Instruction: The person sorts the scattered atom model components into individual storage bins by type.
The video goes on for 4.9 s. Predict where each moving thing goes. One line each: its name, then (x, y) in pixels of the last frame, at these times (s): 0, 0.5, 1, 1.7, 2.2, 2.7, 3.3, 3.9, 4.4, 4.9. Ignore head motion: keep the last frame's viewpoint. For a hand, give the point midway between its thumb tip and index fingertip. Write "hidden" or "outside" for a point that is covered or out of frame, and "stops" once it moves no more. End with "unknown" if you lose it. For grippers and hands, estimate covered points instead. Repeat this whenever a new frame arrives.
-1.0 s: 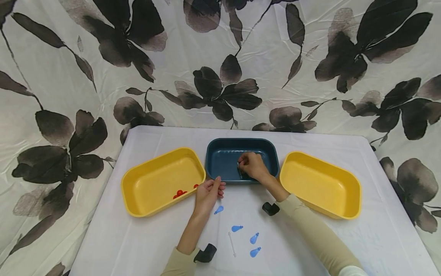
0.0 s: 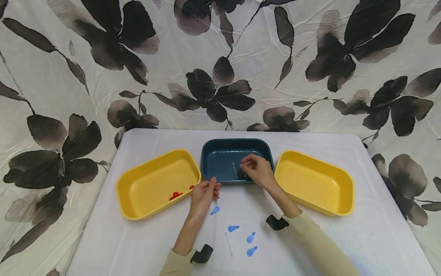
thin white bond stick: (229, 244) (229, 244) (229, 244) (229, 244) (229, 244) (229, 244) (227, 240) (228, 236) (236, 216) (238, 197)
right hand: (235, 164) (237, 168) (236, 179) (229, 198) (224, 212) (220, 226) (220, 232) (224, 228) (227, 206) (229, 189)

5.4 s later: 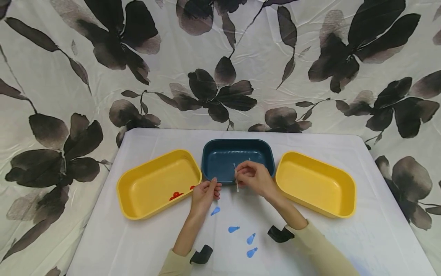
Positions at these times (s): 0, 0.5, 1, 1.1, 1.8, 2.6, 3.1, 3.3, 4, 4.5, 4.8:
thin white bond stick: (236, 178) (234, 169) (231, 165) (230, 165) (229, 170) stops
left hand: (212, 180) (212, 180) (212, 180) (212, 180) (213, 181) (212, 180) (212, 180) (212, 181) (212, 184) (212, 191) (211, 195)
right hand: (229, 172) (227, 161) (225, 157) (224, 158) (223, 163) (224, 163) (230, 164) (233, 164) (243, 167) (254, 167) (264, 165)

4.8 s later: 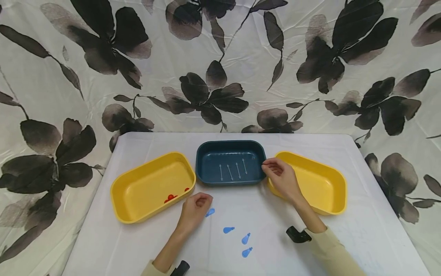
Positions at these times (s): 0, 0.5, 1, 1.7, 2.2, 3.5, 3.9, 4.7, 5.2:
blue teardrop-shaped model piece: (210, 212) (210, 212) (210, 212) (212, 210) (212, 209) (223, 190) (233, 184) (259, 173) (273, 173)
left hand: (205, 196) (207, 204) (208, 208) (208, 209) (208, 208) (218, 188) (227, 182) (253, 172) (267, 171)
right hand: (256, 165) (276, 163) (295, 164) (326, 165) (338, 169) (333, 174) stops

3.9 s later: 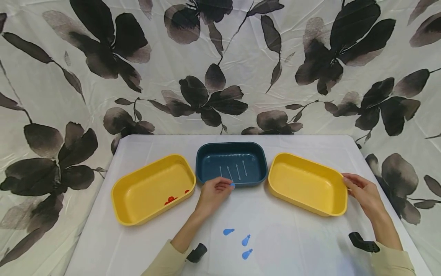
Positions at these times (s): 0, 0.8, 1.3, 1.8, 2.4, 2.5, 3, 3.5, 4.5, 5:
blue teardrop-shaped model piece: (232, 186) (258, 174) (272, 174) (282, 175) (292, 178) (292, 180) hidden hidden (285, 188) (285, 188)
left hand: (227, 184) (252, 173) (266, 173) (276, 173) (285, 178) (286, 179) (284, 184) (282, 184) (282, 182) (272, 183)

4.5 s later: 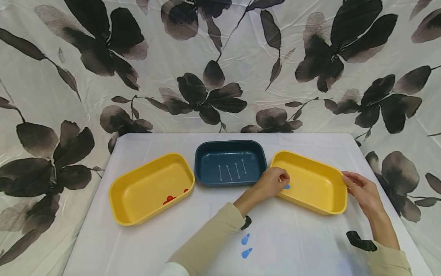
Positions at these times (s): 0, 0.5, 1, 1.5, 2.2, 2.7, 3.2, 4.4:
blue teardrop-shaped model piece: (229, 229) (229, 229) (229, 229) (229, 229) (229, 229) (229, 229) (229, 228) (242, 210)
left hand: (281, 181) (272, 182) (260, 187) (247, 195) (232, 214) (227, 223) (226, 228) (237, 210)

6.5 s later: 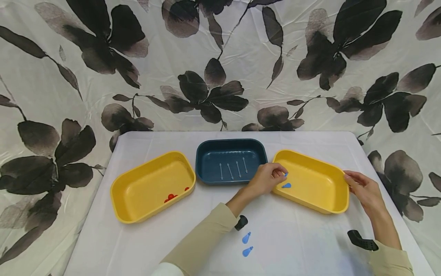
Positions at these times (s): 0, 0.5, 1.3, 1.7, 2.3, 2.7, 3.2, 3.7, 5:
blue teardrop-shaped model piece: (285, 175) (295, 181) (295, 190) (295, 195) stops
left hand: (279, 175) (289, 182) (290, 191) (290, 188) (289, 186) (284, 184) (274, 188) (264, 196) (246, 229)

